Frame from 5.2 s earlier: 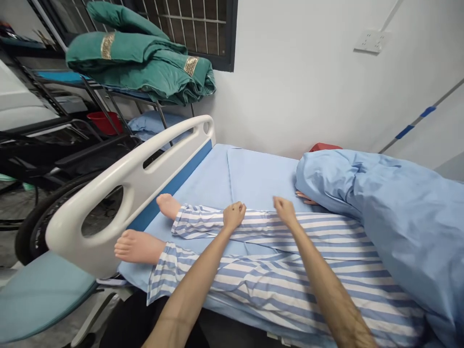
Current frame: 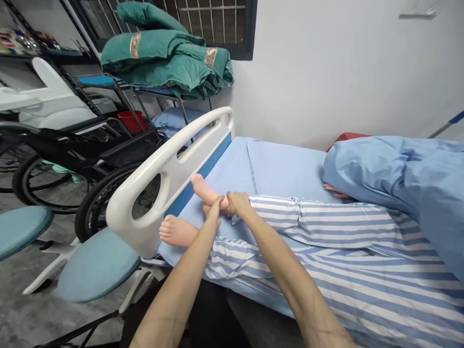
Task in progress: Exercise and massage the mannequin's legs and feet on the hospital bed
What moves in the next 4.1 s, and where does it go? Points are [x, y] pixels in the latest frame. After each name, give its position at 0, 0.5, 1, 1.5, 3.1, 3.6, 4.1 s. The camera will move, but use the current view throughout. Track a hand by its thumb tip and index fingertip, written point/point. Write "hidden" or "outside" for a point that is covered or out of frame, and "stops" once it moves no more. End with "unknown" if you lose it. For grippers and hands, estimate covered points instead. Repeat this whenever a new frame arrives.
mannequin leg in striped pajamas: [299, 218] [316, 217] [400, 154] [321, 215] [306, 222] stops
mannequin leg in striped pajamas: [308, 278] [308, 278] [308, 278] [308, 278] [375, 266] [346, 281] [298, 278]
right hand: [227, 209]/[229, 198] [227, 198]/[232, 184] outside/[443, 34] [231, 182]/[237, 172] unknown

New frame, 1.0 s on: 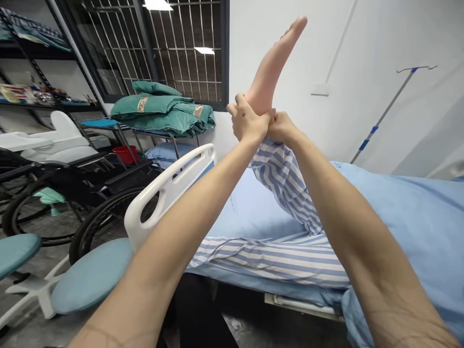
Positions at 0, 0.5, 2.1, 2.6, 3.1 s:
mannequin leg in striped pajamas: [279, 169] [259, 205] [256, 213] stops
mannequin leg in striped pajamas: [268, 259] [268, 259] [261, 211] [262, 230] [259, 259]
left hand: [271, 111]/[249, 95] [209, 183]/[193, 184] [218, 159]/[194, 158] [192, 193]/[187, 191] [191, 237]/[190, 236]
right hand: [262, 123]/[266, 133] [209, 193]/[214, 186] [219, 187]/[227, 171] [201, 208]/[208, 191] [198, 248]/[201, 234]

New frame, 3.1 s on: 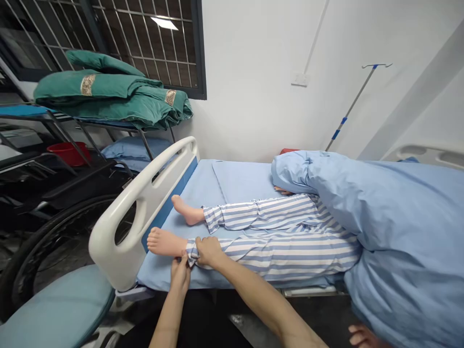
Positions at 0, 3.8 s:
left hand: [186, 248]/[184, 247] [192, 262]/[182, 257]

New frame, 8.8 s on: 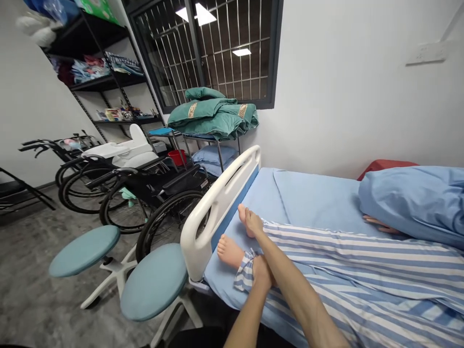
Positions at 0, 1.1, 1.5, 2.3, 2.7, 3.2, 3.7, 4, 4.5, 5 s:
mannequin leg in striped pajamas: [334, 251] [327, 242] [346, 228] [373, 211] [349, 230] [347, 231] [365, 220] [364, 220] [347, 233] [341, 239]
left hand: [273, 263]/[273, 268] [270, 236]/[274, 225] [276, 218]/[278, 209] unknown
right hand: [248, 209]/[246, 215] [335, 268]/[333, 272] [342, 249]/[344, 238] [370, 242]/[385, 224] [349, 251]/[347, 244] [345, 252]/[341, 246] [362, 241]/[359, 234] [362, 242]/[358, 232] [346, 254]/[340, 250] unknown

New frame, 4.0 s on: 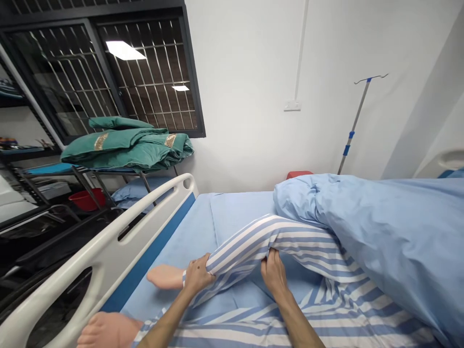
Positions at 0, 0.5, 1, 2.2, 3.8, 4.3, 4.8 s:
mannequin leg in striped pajamas: [270, 233] [258, 254] [255, 260] [251, 277] stops
mannequin leg in striped pajamas: [257, 331] [257, 331] [257, 331] [257, 331] outside [271, 327] outside
left hand: [212, 276]/[213, 262] [183, 265]/[190, 252] [187, 270]/[195, 257] outside/[178, 336] outside/[172, 326] outside/[191, 329] outside/[193, 331]
right hand: [267, 258]/[265, 248] [261, 274]/[259, 271] unknown

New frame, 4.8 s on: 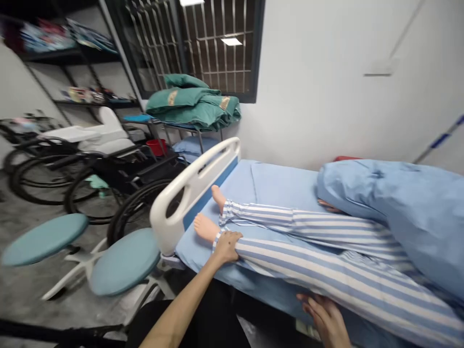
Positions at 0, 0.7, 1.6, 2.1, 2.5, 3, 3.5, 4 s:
mannequin leg in striped pajamas: [315, 271] [345, 259] [338, 256] [334, 253] [316, 269] [318, 271] [343, 255] [336, 272]
left hand: [236, 254]/[243, 240] [256, 259]/[260, 243] [250, 255]/[255, 235] [266, 265]/[267, 247] [232, 245]/[241, 233] [230, 256]/[238, 241] [269, 261]/[267, 244] [243, 255]/[249, 239]
right hand: [313, 300]/[310, 291] [346, 293]/[342, 279] [366, 311]/[356, 284] [368, 307]/[354, 273] [319, 308]/[315, 292] [314, 306]/[312, 294] [361, 299]/[352, 275] [343, 314]/[341, 307]

